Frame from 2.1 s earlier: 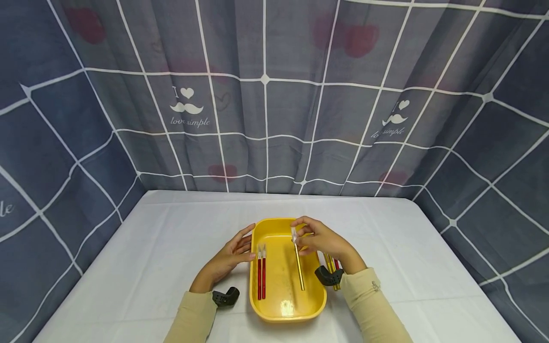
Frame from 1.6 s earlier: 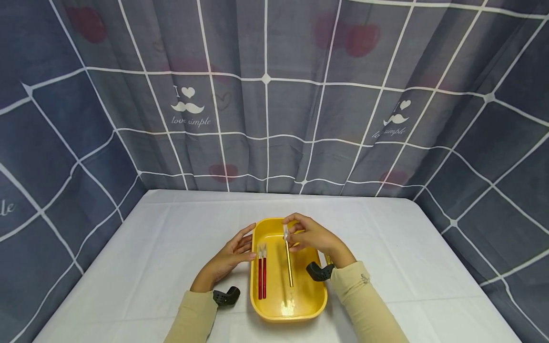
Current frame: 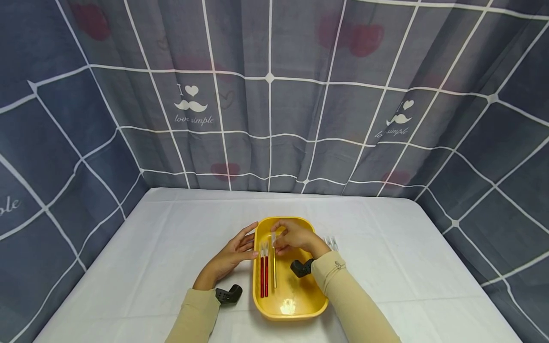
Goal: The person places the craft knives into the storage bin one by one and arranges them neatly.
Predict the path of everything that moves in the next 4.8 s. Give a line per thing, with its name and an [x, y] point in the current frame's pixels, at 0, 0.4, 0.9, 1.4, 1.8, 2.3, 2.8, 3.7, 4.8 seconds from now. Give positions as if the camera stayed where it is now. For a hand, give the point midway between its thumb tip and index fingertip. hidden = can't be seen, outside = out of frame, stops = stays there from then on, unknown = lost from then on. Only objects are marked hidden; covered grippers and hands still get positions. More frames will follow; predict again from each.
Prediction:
right hand: [270, 242] [268, 246] [267, 250] [266, 248] [268, 244] [275, 240] [287, 233] [314, 229] [332, 230]

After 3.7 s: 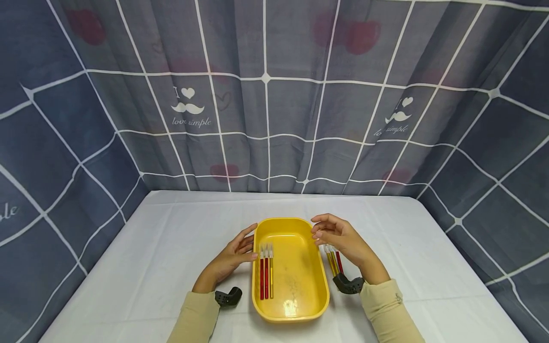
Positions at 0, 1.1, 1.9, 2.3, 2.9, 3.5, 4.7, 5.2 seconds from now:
red craft knife: [340, 264] [340, 264] [340, 264] [340, 264] [341, 262] [343, 258] [331, 249] [322, 253]
right hand: [313, 230] [332, 230] [334, 237] [332, 243] [333, 246] [336, 238] [326, 227] [318, 229]

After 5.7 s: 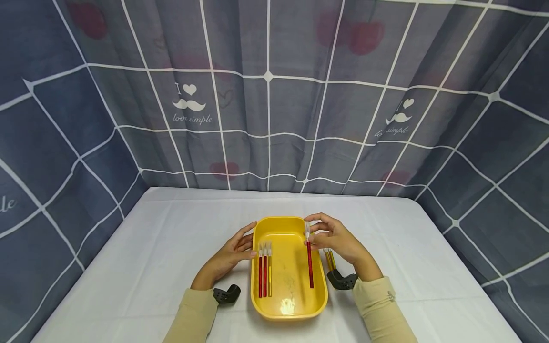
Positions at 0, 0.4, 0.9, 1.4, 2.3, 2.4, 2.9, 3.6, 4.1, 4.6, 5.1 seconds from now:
red craft knife: [310, 255] [298, 260] [288, 263] [282, 267] [274, 269] stops
right hand: [306, 232] [294, 239] [282, 243] [276, 247] [270, 251] [270, 251] [271, 252] [272, 239] [282, 231] [297, 224] [316, 223]

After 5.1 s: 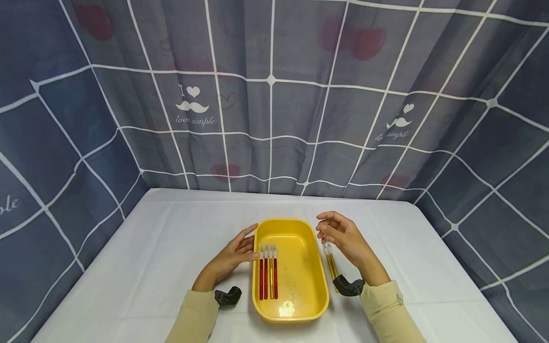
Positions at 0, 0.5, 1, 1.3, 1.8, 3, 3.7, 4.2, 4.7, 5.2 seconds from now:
gold craft knife: [335, 266] [335, 266] [335, 266] [335, 266] [335, 266] [340, 260] [339, 255] [333, 252] [328, 253] [323, 256]
right hand: [317, 225] [324, 227] [326, 229] [326, 234] [327, 243] [331, 241] [333, 235] [325, 234] [321, 233] [314, 234]

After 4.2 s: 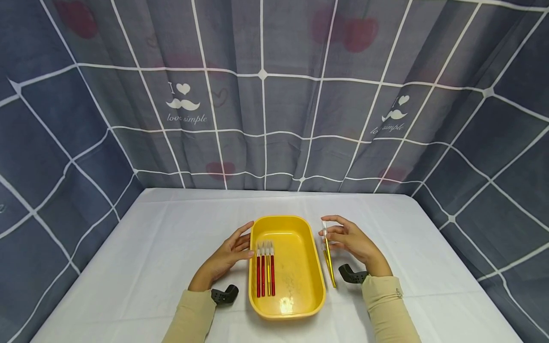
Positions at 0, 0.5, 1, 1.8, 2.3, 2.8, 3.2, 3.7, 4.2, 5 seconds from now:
gold craft knife: [328, 249] [323, 250] [317, 254] [298, 255] [287, 256] [282, 256] [280, 259] [278, 262] [277, 266] [278, 268]
right hand: [321, 230] [317, 229] [310, 231] [291, 233] [282, 236] [276, 237] [274, 241] [272, 245] stops

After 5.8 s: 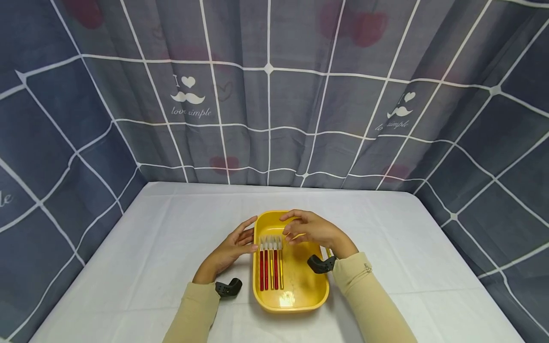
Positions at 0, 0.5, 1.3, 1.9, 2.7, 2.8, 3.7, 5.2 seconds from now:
gold craft knife: [330, 256] [330, 256] [330, 256] [330, 256] [330, 256] [330, 256] [332, 257] [336, 245]
right hand: [282, 227] [296, 219] [318, 220] [323, 226] [322, 236] [322, 237] [322, 244] [329, 224]

